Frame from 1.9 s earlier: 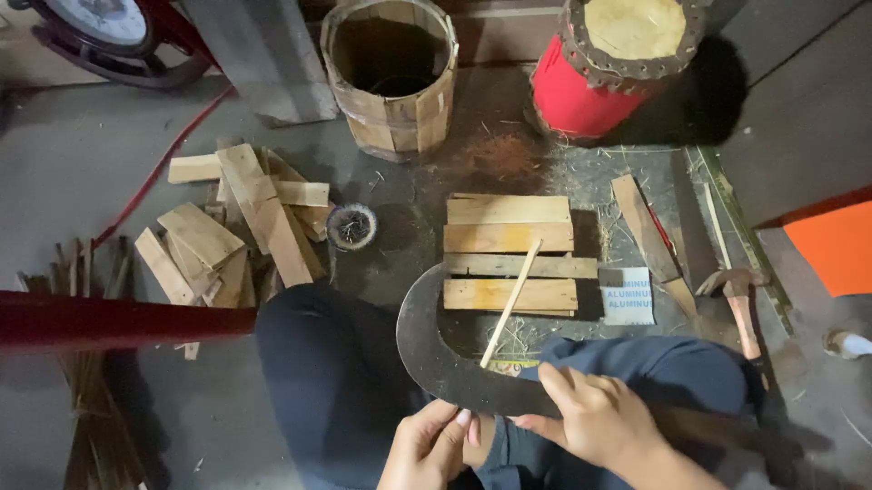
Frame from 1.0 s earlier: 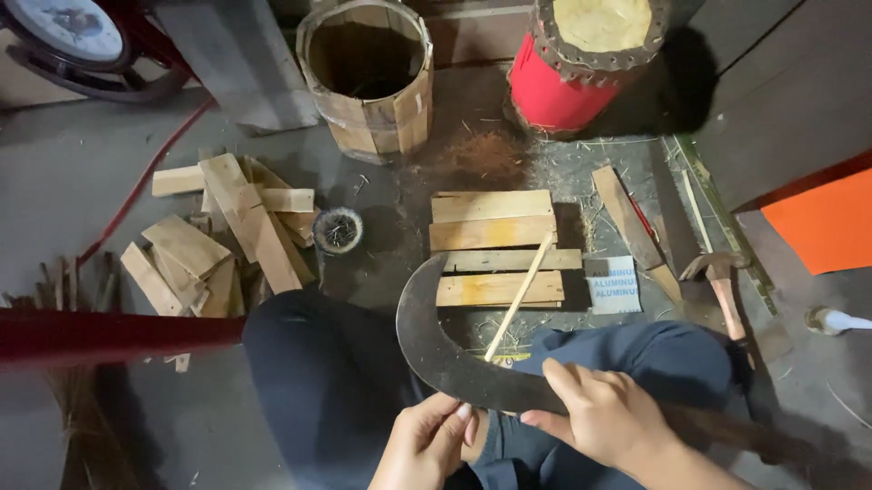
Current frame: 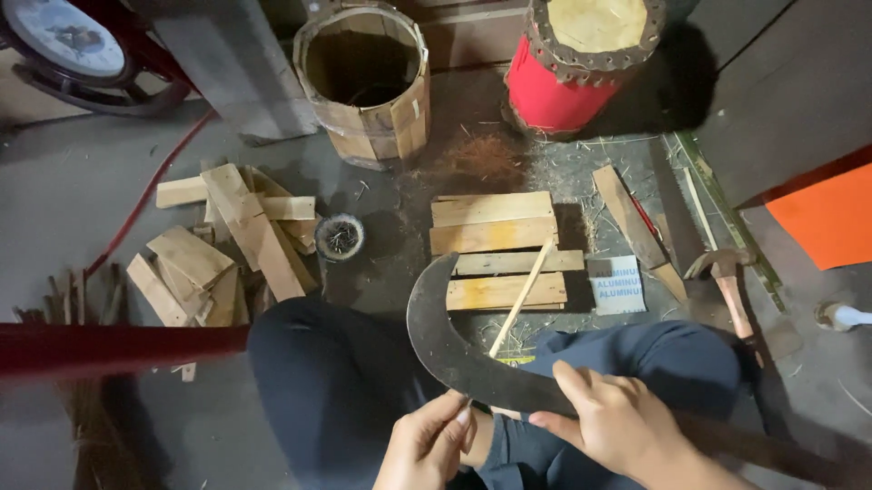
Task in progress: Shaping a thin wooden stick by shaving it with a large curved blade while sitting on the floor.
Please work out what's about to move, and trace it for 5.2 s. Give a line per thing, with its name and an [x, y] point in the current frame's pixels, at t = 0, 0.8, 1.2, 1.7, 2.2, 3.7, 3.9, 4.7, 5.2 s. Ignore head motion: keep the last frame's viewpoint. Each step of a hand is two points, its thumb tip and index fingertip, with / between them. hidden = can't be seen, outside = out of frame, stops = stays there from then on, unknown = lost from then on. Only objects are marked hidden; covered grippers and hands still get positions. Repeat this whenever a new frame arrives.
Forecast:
thin wooden stick: [508, 323] [503, 304] [506, 321] [498, 303] [467, 298] [525, 331] [518, 342] [520, 329] [516, 318]
large curved sickle with a wooden handle: [548, 395] [563, 388] [541, 385] [667, 292] [548, 356] [548, 389] [681, 288] [543, 394] [694, 312]
left hand: [470, 410]/[469, 441] [462, 389]/[470, 357] [463, 396]/[450, 439] [461, 386]/[476, 349] [443, 367]/[460, 334] [475, 402]/[464, 423] [467, 409]/[479, 386] [469, 405]/[463, 418] [469, 393]/[486, 364]
right hand: [538, 419]/[557, 367] [555, 415]/[578, 371] [529, 411]/[558, 364] [666, 313]/[672, 347] [548, 379]/[566, 340] [543, 412]/[570, 364] [686, 311]/[682, 315] [536, 420]/[564, 375] [702, 346]/[702, 352]

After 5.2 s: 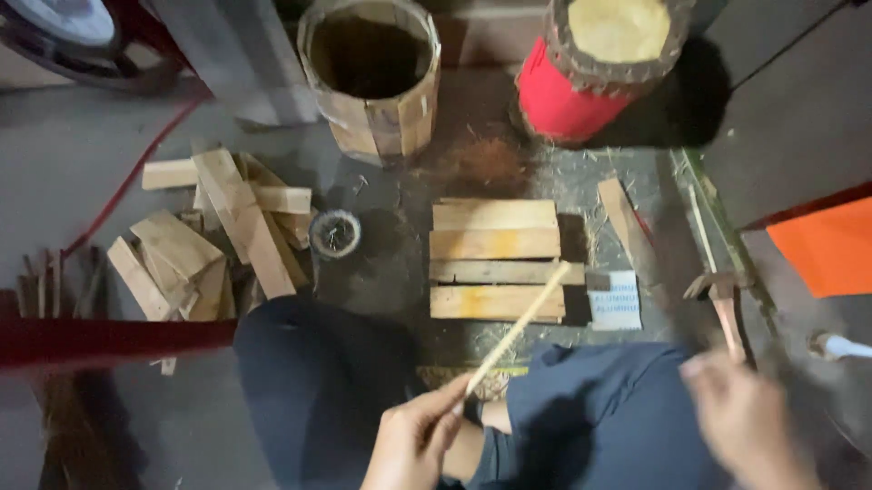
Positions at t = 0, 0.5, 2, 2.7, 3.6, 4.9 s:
thin wooden stick: [514, 333] [514, 345] [503, 349] [501, 335] [460, 319] [429, 283]
large curved sickle with a wooden handle: [688, 333] [546, 390] [617, 377] [523, 412] [571, 334] [520, 330]
left hand: [461, 409]/[480, 379] [458, 423]/[468, 397] [459, 410]/[474, 385] [452, 412]/[432, 446] [433, 391]/[442, 361] [402, 330]/[423, 321]
right hand: [694, 369]/[693, 373] [535, 415]/[564, 368] [618, 403]/[637, 365] [515, 439]/[544, 391] [571, 360]/[590, 337] [508, 338]/[535, 364]

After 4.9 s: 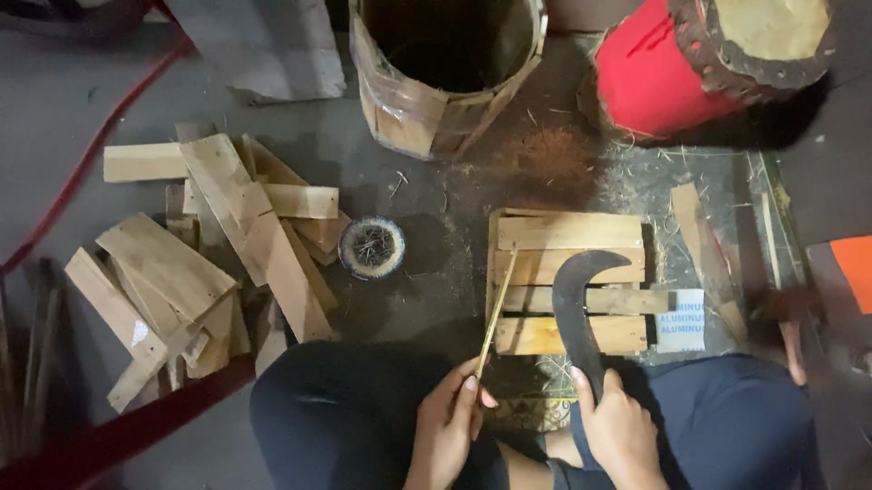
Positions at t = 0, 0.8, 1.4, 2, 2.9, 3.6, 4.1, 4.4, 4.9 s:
thin wooden stick: [495, 317] [506, 324] [583, 366] [609, 399] [587, 394] [601, 400] [588, 424] [619, 402] [613, 402]
large curved sickle with a wooden handle: [586, 361] [581, 369] [668, 415] outside [782, 347] [606, 481] outside [799, 360] [609, 484]
left hand: [471, 378]/[487, 361] [499, 403]/[500, 361] [550, 457]/[563, 424] [564, 489]/outside outside/[559, 452] outside outside/[556, 482] outside/[577, 449] outside
right hand: [577, 373]/[602, 398] [567, 375]/[589, 387] [657, 435]/[650, 449] outside/[616, 462] [779, 373]/[775, 394] outside/[617, 447] outside/[849, 325] [800, 386]/[776, 415] outside/[619, 453]

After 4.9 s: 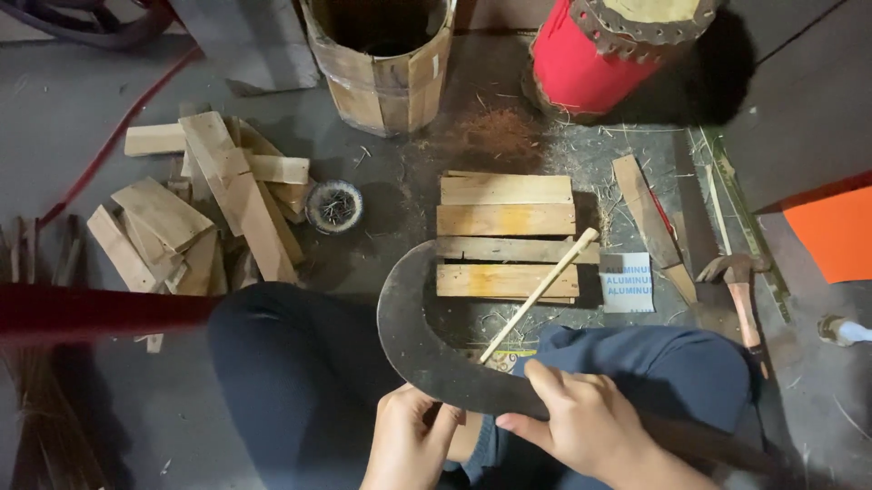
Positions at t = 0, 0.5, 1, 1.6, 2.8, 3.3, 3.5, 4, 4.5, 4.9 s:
thin wooden stick: [518, 317] [505, 322] [498, 305] [497, 311] [482, 285] [505, 303] [505, 301] [507, 307] [514, 318] [524, 320]
large curved sickle with a wooden handle: [518, 396] [526, 387] [730, 273] [513, 378] [535, 316] stops
left hand: [454, 402]/[460, 423] [451, 403]/[442, 427] [448, 384]/[460, 364] [441, 391]/[453, 391] [441, 358]/[450, 352] [462, 369]/[464, 367] [464, 373]/[468, 372] [475, 381]/[477, 379] [484, 386]/[481, 389] [490, 393]/[488, 395]
right hand: [505, 421]/[537, 378] [516, 414]/[550, 365] [730, 292]/[723, 331] [493, 401]/[531, 358] [517, 313]/[553, 327] [460, 346]/[477, 372] [502, 335]/[501, 363] [513, 327]/[513, 356] [518, 325]/[514, 348] [553, 318]/[533, 353]

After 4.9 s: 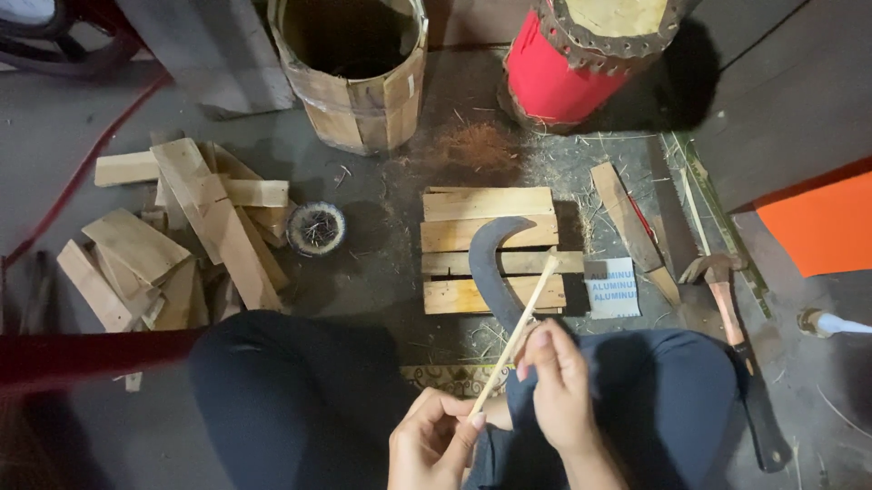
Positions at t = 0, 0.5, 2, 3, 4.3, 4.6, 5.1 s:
thin wooden stick: [515, 336] [509, 340] [504, 338] [476, 317] [477, 313] [467, 311] [459, 312]
left hand: [485, 413]/[483, 415] [482, 414]/[478, 417] [480, 411]/[478, 412] [452, 394]/[461, 375] [460, 390]/[462, 375] [449, 390]/[453, 372] [448, 392]/[449, 378]
right hand: [543, 335]/[525, 370] [521, 337]/[515, 360] [624, 301]/[601, 314] [568, 327]/[590, 311] [509, 337]/[541, 306] [506, 336]/[537, 321] [521, 346]/[540, 340]

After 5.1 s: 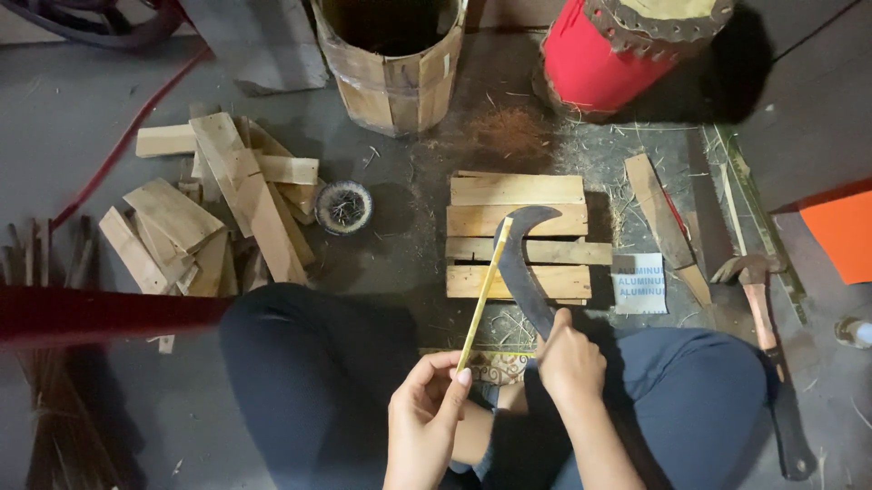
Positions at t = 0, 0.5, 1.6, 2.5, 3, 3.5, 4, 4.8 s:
thin wooden stick: [484, 295] [486, 297] [514, 345] [513, 321] [505, 328] [526, 323] [513, 331] [531, 322]
large curved sickle with a wooden handle: [545, 323] [590, 329] [535, 415] [543, 403] [537, 398] [737, 272] [522, 403] [757, 278]
left hand: [468, 373]/[470, 360] [466, 379]/[472, 345] [477, 425]/[484, 417] [479, 404]/[483, 429] [465, 414]/[468, 437] [471, 401]/[491, 361] [461, 419]/[458, 440] [477, 398]/[492, 364]
right hand: [542, 336]/[561, 331] [583, 337]/[587, 339] [527, 441]/[560, 398] [535, 426]/[559, 377] [529, 425]/[561, 376] [739, 302]/[732, 306] [508, 427]/[542, 381] [760, 297]/[752, 345]

